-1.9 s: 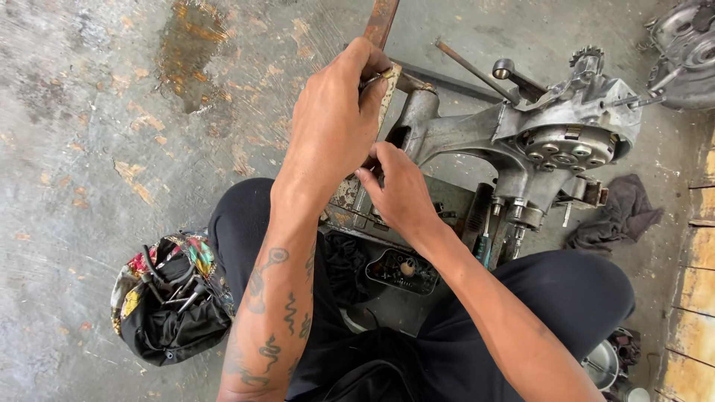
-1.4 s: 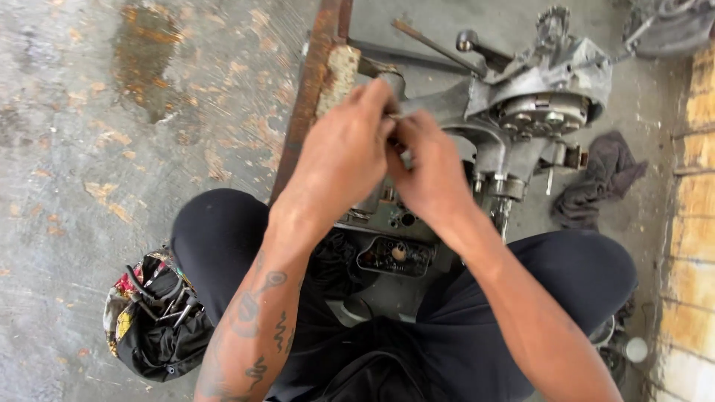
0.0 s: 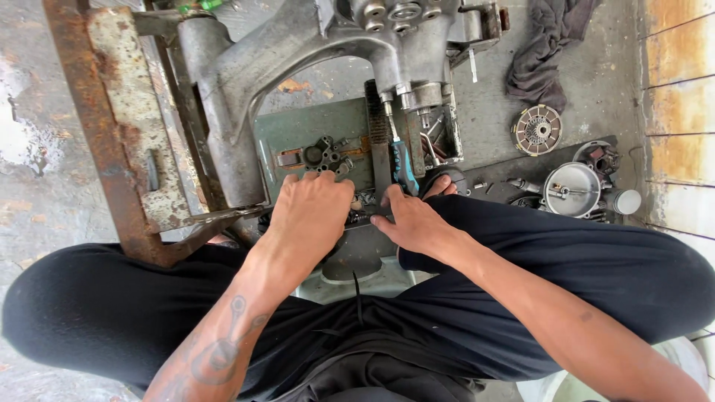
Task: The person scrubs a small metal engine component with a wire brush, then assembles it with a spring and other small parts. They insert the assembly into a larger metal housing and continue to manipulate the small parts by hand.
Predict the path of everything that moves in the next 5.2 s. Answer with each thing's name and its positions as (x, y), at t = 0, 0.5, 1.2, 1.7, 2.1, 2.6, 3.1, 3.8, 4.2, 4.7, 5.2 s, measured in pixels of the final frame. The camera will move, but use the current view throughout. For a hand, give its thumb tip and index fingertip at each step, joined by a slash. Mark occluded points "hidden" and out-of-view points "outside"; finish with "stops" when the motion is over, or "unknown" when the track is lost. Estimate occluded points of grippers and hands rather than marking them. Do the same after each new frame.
wire brush: (380, 156) (383, 148) (355, 146) (328, 113) (289, 107) (293, 88) (268, 80) (280, 82) (276, 90) stops
small metal component with spring and brass tip: hidden (345, 166) (290, 148) (303, 152) (286, 157) (292, 174) (290, 184) (280, 161) (270, 152) (282, 155) (254, 142)
left hand: (333, 202)/(339, 199) (323, 172)/(325, 173) (292, 166)/(307, 139) (304, 169)/(302, 152) (290, 166)/(294, 165) (289, 180)/(309, 171) (284, 185)/(305, 169) (283, 184)/(284, 161) (268, 171)/(285, 161) (277, 176)/(291, 163) (256, 160)/(280, 139)
right hand: (380, 214)/(388, 205) (391, 192)/(390, 178) (378, 223)/(361, 182) (353, 201)/(348, 134) (333, 192)/(314, 129) (334, 177)/(318, 108) (306, 202)/(306, 106) (329, 197)/(328, 111) (320, 193)/(319, 113) (325, 195)/(320, 111) (331, 188)/(324, 104)

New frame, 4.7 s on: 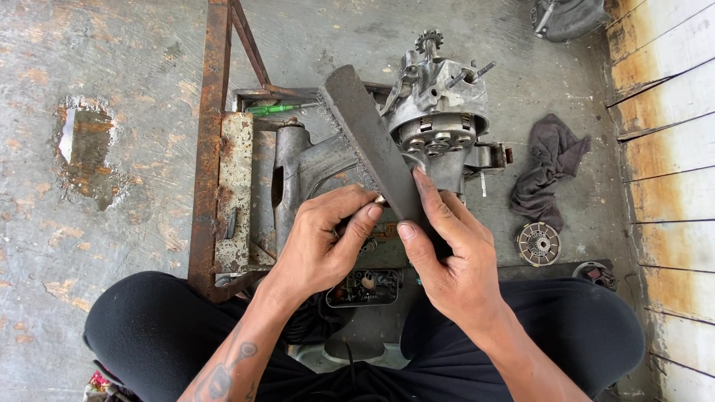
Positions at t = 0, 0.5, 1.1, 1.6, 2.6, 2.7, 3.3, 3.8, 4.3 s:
wire brush: (383, 159) (386, 156) (390, 159) (401, 157) (402, 155) (401, 156) (386, 159) (384, 162) (430, 150)
small metal component with spring and brass tip: (379, 199) (364, 186) (373, 202) (350, 179) (382, 203) (381, 203) (364, 190) (362, 192) (369, 196)
left hand: (374, 211)/(382, 205) (365, 198)/(380, 188) (373, 213)/(360, 180) (355, 189)/(353, 177) (367, 206)/(365, 199) (365, 205)/(364, 196) (345, 191)/(351, 183) (346, 194)/(350, 188) (354, 193)/(356, 189)
right hand: (402, 231)/(413, 174) (410, 227)/(419, 170) (409, 233)/(417, 183) (415, 226)/(423, 177) (421, 227)/(421, 179) (420, 229)/(423, 181) (402, 234)/(407, 184) (389, 237)/(410, 186) (424, 214)/(446, 169)

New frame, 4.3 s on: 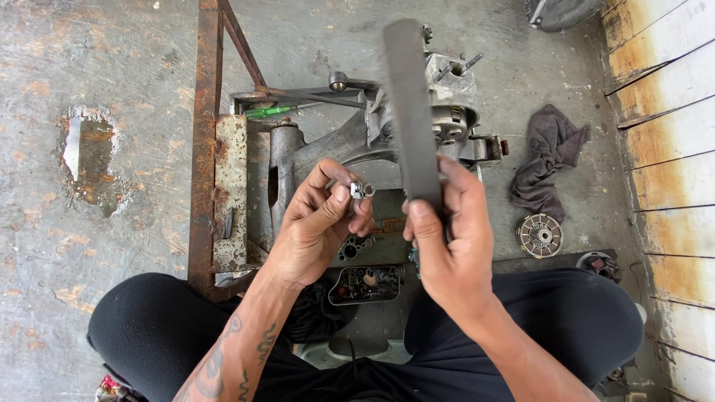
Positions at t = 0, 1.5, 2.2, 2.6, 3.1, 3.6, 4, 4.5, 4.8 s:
wire brush: (418, 143) (451, 157) (451, 157) (454, 157) (441, 161) (394, 162) (392, 166) (391, 158) (400, 153)
small metal component with spring and brass tip: (360, 191) (391, 198) (381, 190) (392, 196) (394, 200) (355, 178) (372, 194) (383, 201) (380, 199)
left hand: (345, 189)/(346, 185) (379, 205)/(385, 194) (374, 200)/(373, 186) (387, 210)/(383, 184) (393, 216)/(394, 194) (344, 176)/(353, 167) (366, 198)/(370, 188) (379, 209)/(382, 202) (371, 195)/(382, 187)
right hand: (414, 207)/(434, 160) (409, 203)/(405, 200) (410, 200)/(403, 190) (411, 200)/(407, 196) (405, 204)/(406, 200) (401, 213)/(410, 155) (400, 214)/(411, 154) (394, 213)/(406, 157) (399, 213)/(413, 156)

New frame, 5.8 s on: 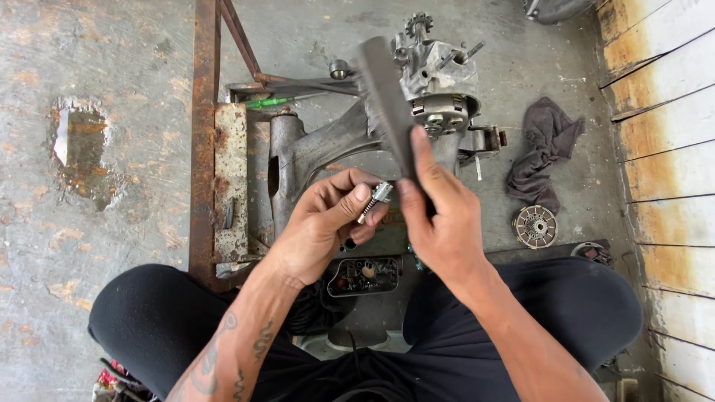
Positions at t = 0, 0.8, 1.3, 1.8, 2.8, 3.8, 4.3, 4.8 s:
wire brush: (402, 136) (380, 158) (436, 148) (441, 154) (388, 151) (413, 128) (378, 141) (382, 146)
small metal component with spring and brass tip: (377, 198) (341, 155) (392, 188) (387, 186) (364, 176) (372, 174) (357, 167) (351, 161)
left hand: (365, 183)/(379, 184) (337, 162)/(332, 147) (381, 196)/(388, 183) (386, 194)/(385, 179) (369, 184)/(370, 172) (370, 179)/(372, 170) (362, 176)/(363, 167) (357, 169)/(357, 159)
right hand: (403, 180)/(413, 125) (394, 214)/(398, 152) (408, 197)/(404, 191) (406, 196)/(399, 194) (392, 205)/(407, 149) (409, 187)/(427, 128) (386, 201)/(400, 140) (392, 199)/(401, 140)

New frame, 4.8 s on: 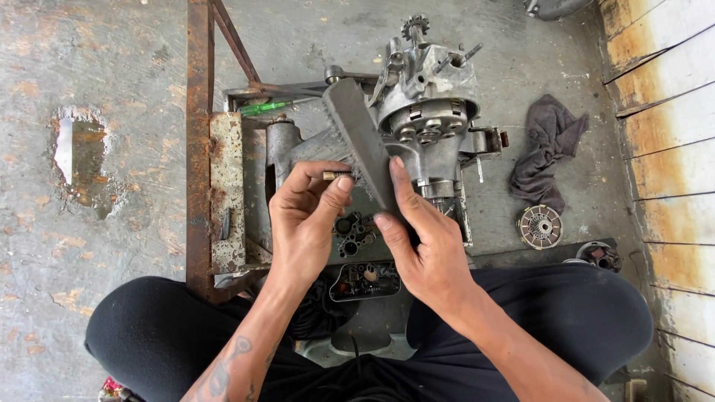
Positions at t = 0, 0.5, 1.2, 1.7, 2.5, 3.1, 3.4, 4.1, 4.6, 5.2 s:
wire brush: (371, 162) (391, 146) (399, 151) (412, 157) (421, 170) (419, 161) (374, 171) (400, 153) (354, 178) (426, 169)
small metal component with spring and brass tip: (342, 175) (350, 176) (358, 185) (367, 185) (380, 196) (381, 190) (351, 173) (386, 201) (385, 205) (383, 210)
left hand: (348, 184)/(348, 173) (347, 182)/(351, 170) (353, 188)/(360, 180) (365, 189)/(366, 178) (375, 200)/(378, 184) (378, 203)/(384, 188) (349, 188)/(357, 178) (378, 211)/(385, 203) (320, 178)/(330, 179) (384, 216)/(384, 207)
right hand: (384, 214)/(390, 155) (402, 201)/(414, 143) (398, 205)/(398, 175) (393, 206)/(399, 208) (395, 204)/(403, 215) (401, 202)/(405, 184) (381, 216)/(390, 155) (406, 200)/(419, 141) (372, 226)/(378, 167) (398, 202)/(397, 209)

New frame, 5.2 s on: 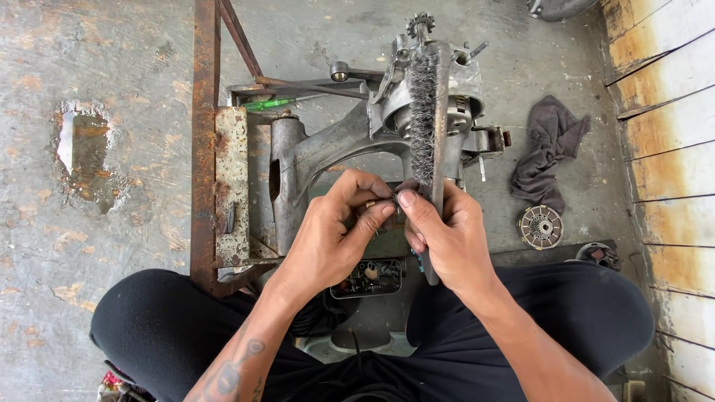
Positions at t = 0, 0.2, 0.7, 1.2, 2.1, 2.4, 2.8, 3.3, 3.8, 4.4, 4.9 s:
wire brush: (431, 160) (440, 156) (449, 155) (418, 256) (389, 241) (396, 247) stops
small metal component with spring and brass tip: (388, 201) (392, 198) (382, 182) (377, 174) (396, 190) (399, 192) (421, 195) (412, 202) (413, 205) (418, 208) (421, 205)
left hand: (388, 206)/(389, 197) (393, 207)/(396, 191) (365, 186)/(371, 178) (366, 175)/(369, 175) (379, 188)/(383, 187) (382, 193)/(385, 190) (410, 208)/(412, 201) (403, 204)/(402, 196) (400, 199)/(409, 194) (404, 204)/(415, 204) (411, 205)/(414, 199)
right hand: (402, 193)/(401, 200) (408, 186)/(405, 198) (414, 181)/(405, 174) (413, 243)/(425, 248) (396, 256)/(405, 228) (404, 217)/(409, 190) (430, 198)/(433, 175) (423, 204)/(426, 174) (405, 226)/(421, 193) (410, 229)/(423, 213) (405, 226)/(429, 187)

